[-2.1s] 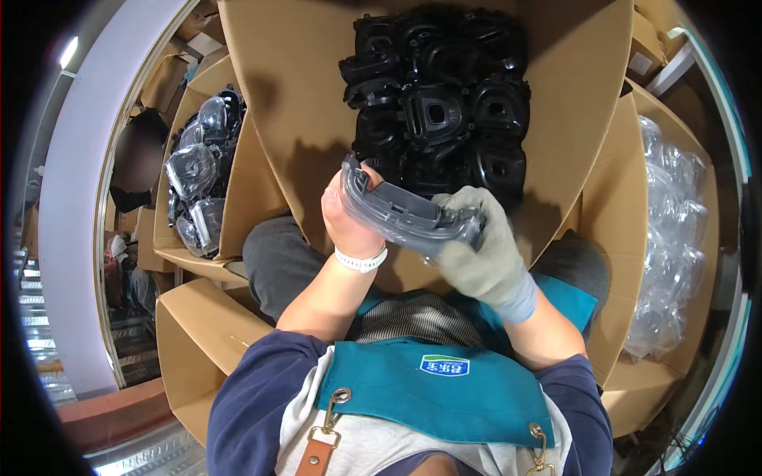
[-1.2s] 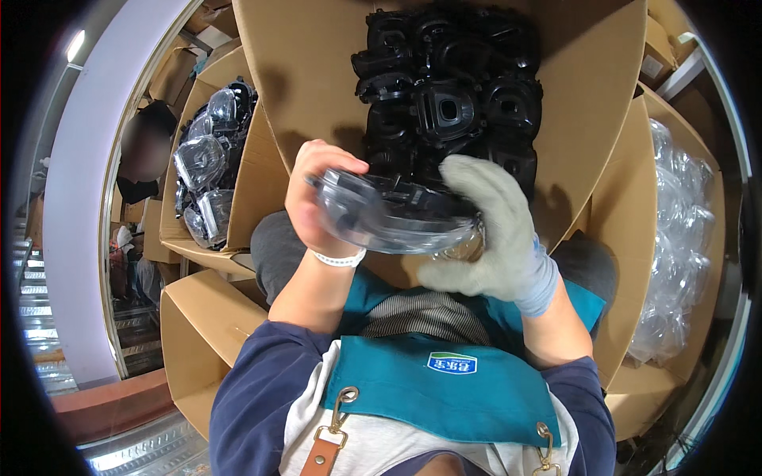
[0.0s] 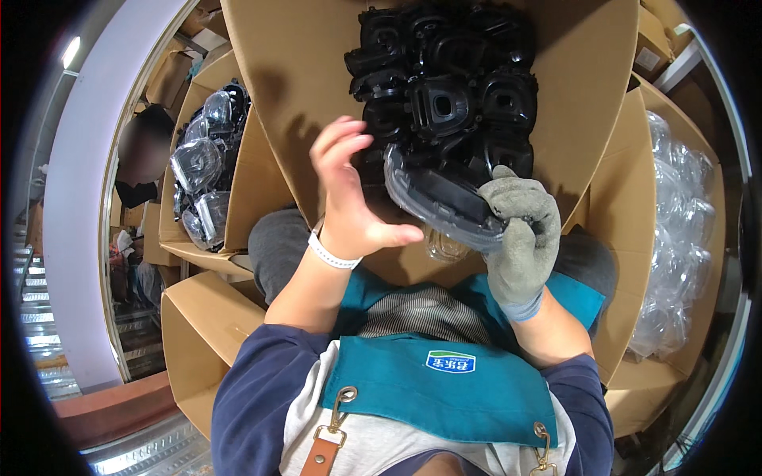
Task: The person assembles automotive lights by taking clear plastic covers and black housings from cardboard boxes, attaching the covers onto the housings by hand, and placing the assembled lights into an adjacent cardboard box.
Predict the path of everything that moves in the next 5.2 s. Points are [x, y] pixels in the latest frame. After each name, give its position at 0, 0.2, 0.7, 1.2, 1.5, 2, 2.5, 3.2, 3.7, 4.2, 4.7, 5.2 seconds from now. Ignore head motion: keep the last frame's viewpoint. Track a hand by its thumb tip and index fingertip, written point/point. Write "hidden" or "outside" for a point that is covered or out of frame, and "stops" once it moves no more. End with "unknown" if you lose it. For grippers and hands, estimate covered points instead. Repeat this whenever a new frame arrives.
black light housing with clear cover: [443, 202] [455, 220] [462, 227] [472, 206] [378, 138] [222, 161] [195, 111] [210, 156] stops
clear plastic cover: [446, 246] [446, 246] [446, 246] [446, 246] [446, 246] [446, 246] [446, 246] [446, 246] [437, 237] [439, 235] [447, 231] [435, 181]
black plastic housing: hidden hidden hidden hidden hidden [381, 171] [381, 171] [381, 171] [381, 171] [383, 168] [382, 168] [393, 159]
left hand: [427, 236]/[366, 137] [433, 259]/[407, 191] [447, 246]/[462, 207] [449, 233]/[416, 204] [390, 167]/[393, 184] [219, 180]/[236, 189] [176, 124]/[186, 120] [221, 158]/[197, 159] [395, 177]/[394, 186] [380, 183]/[375, 186] [371, 167]/[371, 179] [376, 140]/[372, 158]
right hand: [498, 223]/[501, 209] [526, 214]/[508, 200] [481, 215]/[486, 200] [548, 167]/[516, 157] [601, 155]/[584, 121] [562, 148]/[554, 132] [511, 145]/[505, 132] [427, 249]/[449, 203] [437, 257]/[447, 226] [426, 250]/[444, 218] [430, 248]/[444, 218] [446, 205]/[446, 149]

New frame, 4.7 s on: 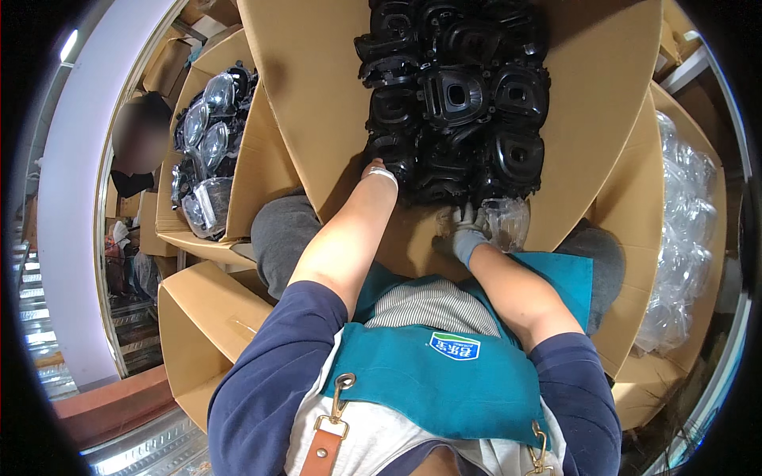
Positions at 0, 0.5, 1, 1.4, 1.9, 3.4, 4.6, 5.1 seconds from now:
clear plastic cover: [457, 221] [470, 165] [486, 158] [486, 162] [486, 176] [454, 150] [447, 193] [458, 228]
black plastic housing: [393, 155] [405, 146] [457, 163] [463, 178] [462, 188] [452, 168] [447, 176] [457, 210]
left hand: [382, 153]/[380, 165] [388, 125]/[383, 144] [392, 121]/[415, 107] [484, 207]/[452, 128] [474, 195]/[452, 124] [382, 127]/[418, 119] [355, 137]/[398, 136] [362, 175]/[413, 186]
right hand: [438, 238]/[453, 209] [472, 193]/[470, 136] [492, 163]/[497, 124] [513, 157]/[470, 127] [479, 221]/[519, 137] [451, 204]/[510, 142] [479, 201]/[497, 174] [433, 264]/[455, 236]

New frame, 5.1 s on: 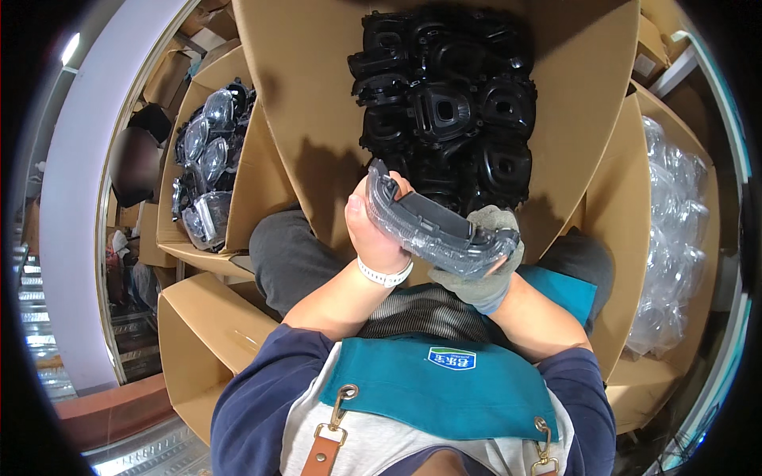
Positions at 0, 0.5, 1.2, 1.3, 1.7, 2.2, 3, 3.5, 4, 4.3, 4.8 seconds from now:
clear plastic cover: [437, 238] [203, 162] [192, 158] stops
black plastic housing: [437, 221] [210, 170] [197, 167] stops
clear plastic cover: [519, 230] [519, 230] [448, 233] [431, 217] [505, 154] [515, 168] [529, 190] [546, 181] [551, 195] [500, 194] [555, 169]
black plastic housing: hidden [385, 178] [385, 178] [385, 178] [385, 178] [380, 179] [431, 172] [428, 188] [437, 198] [435, 184] [460, 171]
left hand: [347, 192]/[394, 201] [158, 198]/[174, 173] [431, 254]/[430, 208] [442, 265]/[446, 225] [472, 233]/[476, 196] [379, 190]/[378, 200] [448, 221]/[406, 129] [446, 197]/[429, 142] [464, 209]/[441, 148] [447, 187]/[438, 130] [434, 181]/[439, 159]
right hand: [416, 273]/[435, 245] [477, 207]/[503, 188] [479, 223]/[483, 203] [470, 216]/[467, 186] [522, 159]/[467, 144] [545, 148]/[500, 116] [503, 186]/[465, 152] [441, 230]/[486, 153] [443, 226]/[478, 148] [494, 174]/[472, 137] [467, 178]/[513, 133]

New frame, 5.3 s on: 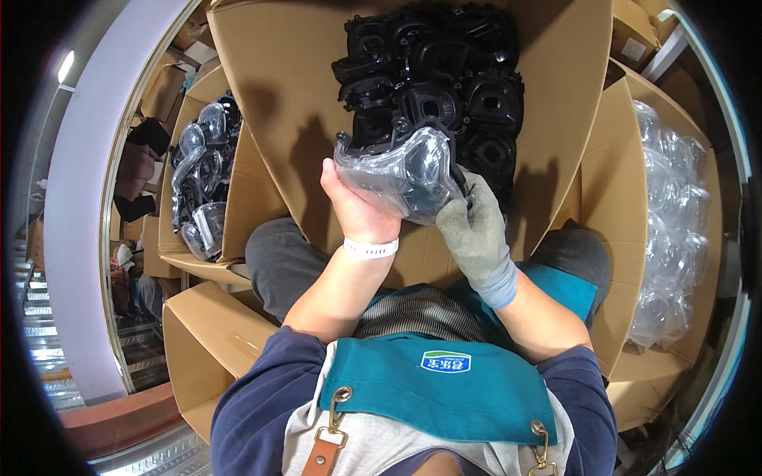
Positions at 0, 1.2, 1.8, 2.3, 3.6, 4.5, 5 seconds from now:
clear plastic cover: [399, 176] [403, 218] [407, 231] [344, 203] [211, 179] hidden hidden
black plastic housing: [411, 169] [404, 201] [407, 215] [355, 202] [208, 185] hidden hidden
left hand: [319, 160]/[360, 131] [332, 192]/[369, 189] [324, 211]/[362, 194] [315, 176]/[344, 179] [224, 176]/[196, 186] [418, 225]/[422, 219] [407, 231]/[410, 225]
right hand: [432, 207]/[443, 176] [450, 209]/[447, 218] [409, 267]/[447, 220] [395, 273]/[404, 203] [505, 266]/[517, 206] [670, 235]/[648, 243] [651, 252]/[645, 267]

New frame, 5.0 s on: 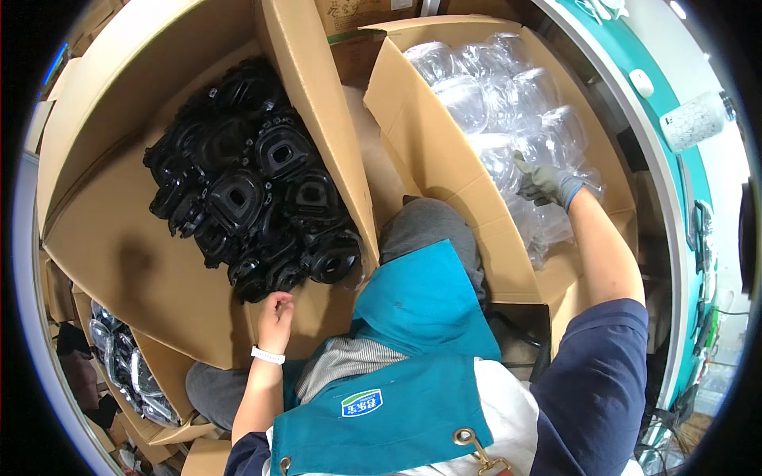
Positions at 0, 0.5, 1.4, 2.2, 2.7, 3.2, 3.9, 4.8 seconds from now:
stack of clear plastic covers: [500, 161] [494, 160] [427, 263] [294, 306] [299, 302] [301, 303] [302, 302] [310, 307]
small stack of clear plastic covers: hidden hidden hidden [556, 213] [556, 213] [557, 210] [565, 202] [349, 323]
left hand: [289, 306]/[288, 299] [289, 307]/[290, 299] [307, 383]/[315, 275] [259, 300]/[279, 304] [268, 300]/[286, 292] [265, 305]/[278, 301] [264, 296]/[274, 300] [363, 371]/[328, 313]
right hand: [514, 164]/[521, 177] [525, 150]/[507, 163] [486, 251]/[471, 218] [576, 191]/[561, 185] [572, 186]/[556, 181] [575, 189]/[555, 180] [581, 186]/[565, 179] [358, 359]/[357, 301]

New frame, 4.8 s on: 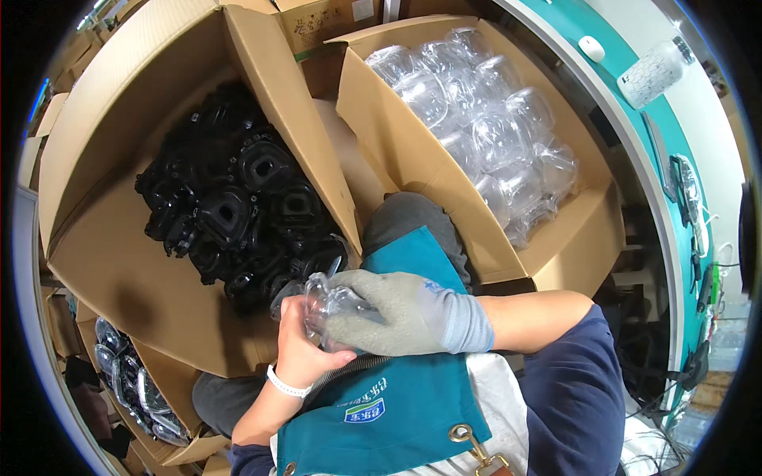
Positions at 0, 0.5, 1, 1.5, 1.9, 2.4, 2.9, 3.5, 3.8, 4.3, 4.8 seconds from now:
small stack of clear plastic covers: [337, 312] [265, 278] [273, 290] [273, 288] [271, 291] [269, 294] [270, 295] [282, 284] [273, 284] hidden hidden
stack of clear plastic covers: [500, 140] [500, 140] [500, 140] [500, 140] [502, 133] [498, 127] [506, 120] [513, 131] [511, 155] [271, 309] [262, 255]
left hand: [356, 358]/[317, 305] [244, 310]/[248, 292] [252, 299]/[264, 296] [252, 297]/[271, 294] [246, 310]/[270, 298] [247, 309]/[271, 297] [251, 304]/[271, 299] [259, 299]/[267, 296] [255, 284]/[247, 271] [239, 313]/[252, 300] [244, 249]/[251, 259]
right hand: [341, 334]/[338, 283] [554, 133]/[538, 139] [526, 139]/[528, 144] [524, 131]/[516, 117] [531, 125]/[520, 126] [532, 117]/[512, 124] [503, 137]/[507, 119] [535, 122]/[521, 107] [607, 153]/[590, 127] [244, 276]/[241, 263] [253, 239]/[261, 214]

